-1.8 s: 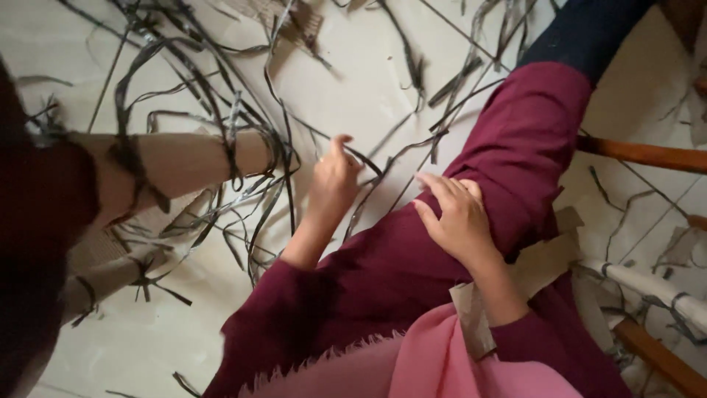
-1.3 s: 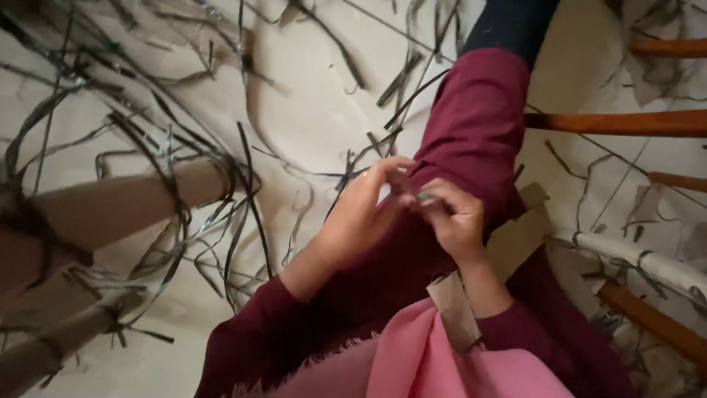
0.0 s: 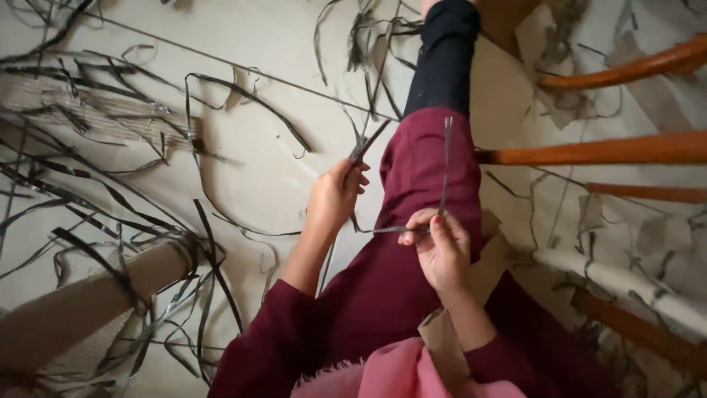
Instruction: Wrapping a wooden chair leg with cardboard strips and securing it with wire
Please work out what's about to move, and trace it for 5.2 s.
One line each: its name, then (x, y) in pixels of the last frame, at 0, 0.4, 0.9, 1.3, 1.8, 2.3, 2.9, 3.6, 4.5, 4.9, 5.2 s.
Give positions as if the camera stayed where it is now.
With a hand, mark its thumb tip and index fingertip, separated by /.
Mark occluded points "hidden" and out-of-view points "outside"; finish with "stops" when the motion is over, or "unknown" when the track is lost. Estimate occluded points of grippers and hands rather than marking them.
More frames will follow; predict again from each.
wooden chair with cardboard padding: (630, 150) (630, 150) (630, 150) (630, 150) (630, 150) (630, 150) (630, 150) (630, 150) outside (699, 196) outside
dark plastic tie strip: (441, 212) (456, 254) outside outside (524, 362) (512, 341) (501, 319) (606, 377) (563, 279) (555, 288) (546, 300)
dark plastic tie strip: (362, 149) (371, 196) (380, 205) (389, 207) (367, 213) (374, 212) (367, 223) (527, 336) hidden hidden hidden
left hand: (358, 171)/(366, 168) (362, 212)/(370, 206) (375, 213)/(376, 212) (386, 207)/(388, 206) (363, 228)/(359, 222) (375, 217)/(370, 191) (360, 232)/(359, 231) (544, 369)/(541, 362) (494, 196)/(492, 163) (465, 169)/(464, 151) (461, 173)/(464, 158)
right hand: (437, 217)/(420, 223) (452, 256)/(433, 259) outside/(506, 392) (546, 395)/(517, 393) (516, 356)/(490, 356) (507, 341)/(482, 339) (492, 319)/(471, 322) (587, 351)/(555, 334) (547, 267)/(556, 274) (536, 250)/(531, 269) (540, 262)/(546, 266)

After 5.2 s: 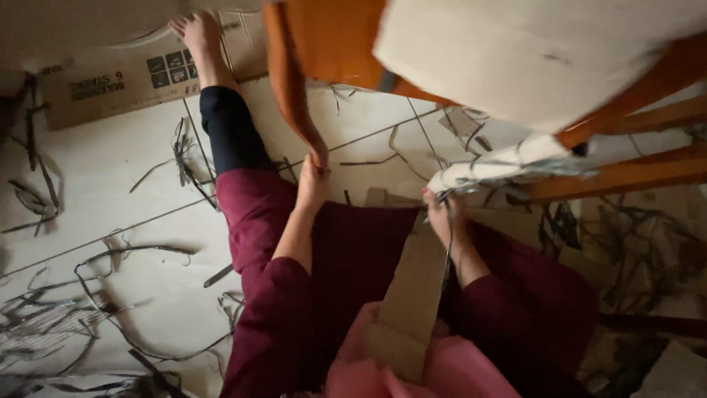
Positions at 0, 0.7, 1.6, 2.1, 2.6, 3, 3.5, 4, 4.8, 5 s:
wooden chair with cardboard padding: (453, 66) (465, 88) (497, 103) stops
corrugated cardboard strip: (411, 296) (411, 296) (419, 207) (443, 217) (415, 187) (381, 201) (380, 210) (384, 205) (400, 172) (382, 171)
dark plastic tie strip: (447, 216) (473, 213) hidden hidden hidden hidden (455, 244) stops
left hand: (328, 170)/(319, 159) (366, 189)/(357, 173) (425, 225)/(415, 228) (387, 222)/(396, 212) (404, 215)/(381, 184) (362, 179)/(355, 172) (347, 220)/(341, 212) (389, 196)/(382, 185) (381, 170)/(370, 154) (381, 183)/(363, 162)
right hand: (424, 189)/(432, 188) (459, 172)/(470, 171) (431, 223)/(446, 221) (455, 245)/(462, 201) (431, 185)/(449, 179) (401, 144)/(428, 159) (403, 149)/(435, 141) (406, 163)/(419, 144) (392, 150)/(389, 146) (399, 165)/(418, 140)

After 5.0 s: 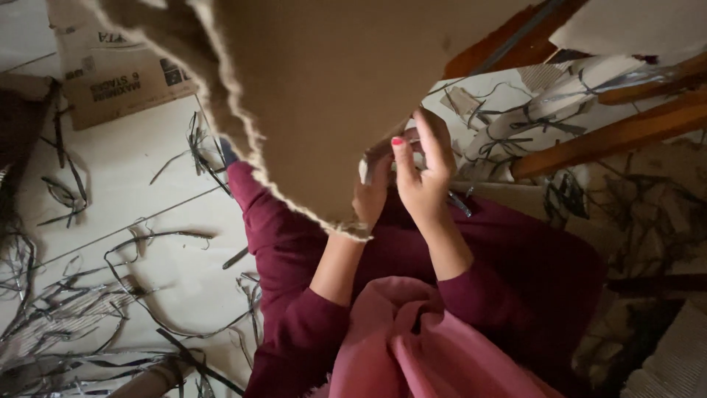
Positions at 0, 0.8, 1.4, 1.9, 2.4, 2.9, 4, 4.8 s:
corrugated cardboard strip: (384, 149) (382, 145) (382, 145) (382, 145) (382, 145) (382, 150) (397, 153) (367, 165)
dark plastic tie strip: (461, 205) (443, 194) (428, 195) (436, 205) (447, 198) (465, 143) (431, 162) (290, 126)
left hand: (386, 166)/(367, 145) (425, 261)/(441, 247) (419, 244)/(427, 231) (445, 214)/(450, 216) (430, 211)/(431, 197) (371, 197)/(372, 184) (326, 143)/(311, 116) (309, 133)/(318, 133)
right hand: (400, 139)/(417, 112) (450, 204)/(448, 200) (439, 201)/(440, 197) (443, 234)/(443, 230) (460, 214)/(457, 204) (479, 144)/(476, 144) (427, 154)/(449, 142) (404, 136)/(404, 145)

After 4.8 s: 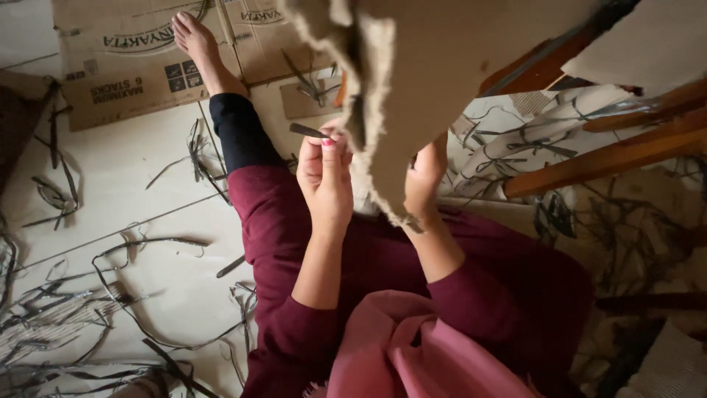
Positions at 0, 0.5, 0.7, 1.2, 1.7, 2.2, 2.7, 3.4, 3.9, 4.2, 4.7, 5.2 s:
corrugated cardboard strip: (378, 175) (360, 181) (361, 187) (366, 207) (385, 204) (406, 201) (390, 220) hidden hidden hidden hidden (373, 217)
dark plastic tie strip: (315, 133) (305, 162) (370, 201) (418, 178) (463, 172) (455, 144) (437, 154) (410, 167) (404, 177) (418, 145) (416, 153) (452, 148)
left hand: (326, 141)/(334, 142) (317, 165)/(330, 165) (374, 197)/(383, 198) (450, 215)/(451, 214) (401, 136)/(401, 133) (413, 137)/(407, 134) (411, 158)/(403, 156) (409, 161)/(399, 153) (404, 165)/(394, 153) (401, 166)/(392, 151) (412, 178)/(406, 157) (400, 155)/(389, 150)
right hand: (415, 149)/(416, 158) (404, 142)/(410, 146) (403, 137)/(409, 141) (406, 136)/(403, 144) (435, 135)/(431, 144) (428, 152)/(472, 140) (470, 153)/(485, 132) (419, 143)/(409, 142) (423, 151)/(422, 149) (412, 148)/(422, 144) (425, 142)/(420, 147) (445, 145)/(433, 143)

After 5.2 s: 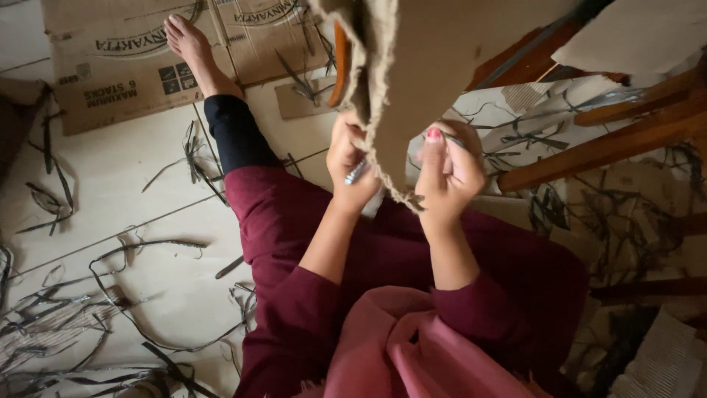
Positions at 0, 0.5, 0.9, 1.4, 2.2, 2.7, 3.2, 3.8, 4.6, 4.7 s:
dark plastic tie strip: (442, 137) (343, 154) (403, 145) (424, 172) (429, 143) (435, 170) hidden hidden (428, 152) (429, 152)
left hand: (392, 146)/(380, 142) (366, 127)/(347, 134) (365, 141)/(344, 132) (367, 142)/(350, 138) (368, 143)/(353, 144) (375, 148)/(371, 141) (378, 130)/(369, 113) (369, 145)/(361, 127) (326, 197)/(323, 182) (325, 201)/(322, 185)
right hand: (435, 133)/(423, 132) (440, 127)/(423, 141) (421, 112)/(403, 112) (437, 147)/(414, 161) (453, 139)/(428, 148) (403, 140)/(401, 147) (410, 126)/(405, 143) (408, 109)/(398, 134) (402, 118)/(392, 141) (405, 120)/(396, 142)

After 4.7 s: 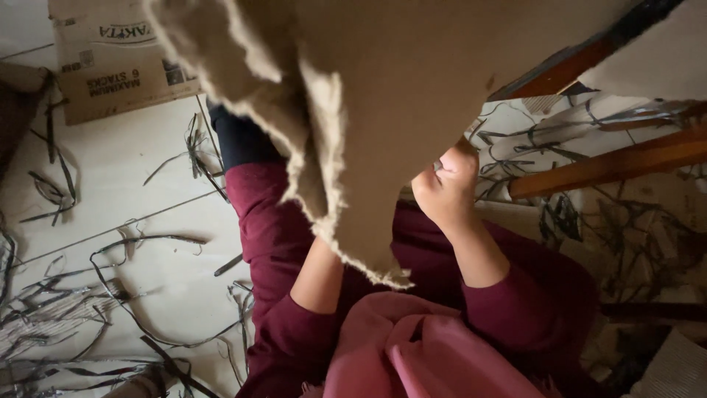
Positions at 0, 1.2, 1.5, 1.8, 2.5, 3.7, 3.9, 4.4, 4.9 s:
dark plastic tie strip: (437, 166) (436, 137) (410, 130) stops
dark plastic tie strip: hidden hidden hidden (420, 210) (415, 213) (427, 222) (431, 211) (423, 233) (415, 218)
left hand: (327, 204)/(325, 187) (349, 182)/(355, 170) (348, 171)/(335, 171) (410, 239)/(415, 217) (405, 245)/(413, 232) (383, 210)/(379, 208) (363, 203)/(362, 202) (393, 230)/(396, 224) (394, 241)/(403, 232)
right hand: (412, 134)/(401, 156) (434, 124)/(435, 129) (430, 165)/(441, 142) (439, 237)/(431, 226) (421, 213)/(421, 209) (469, 236)/(469, 227) (495, 218)/(493, 211) (441, 212)/(439, 207) (426, 200)/(423, 198)

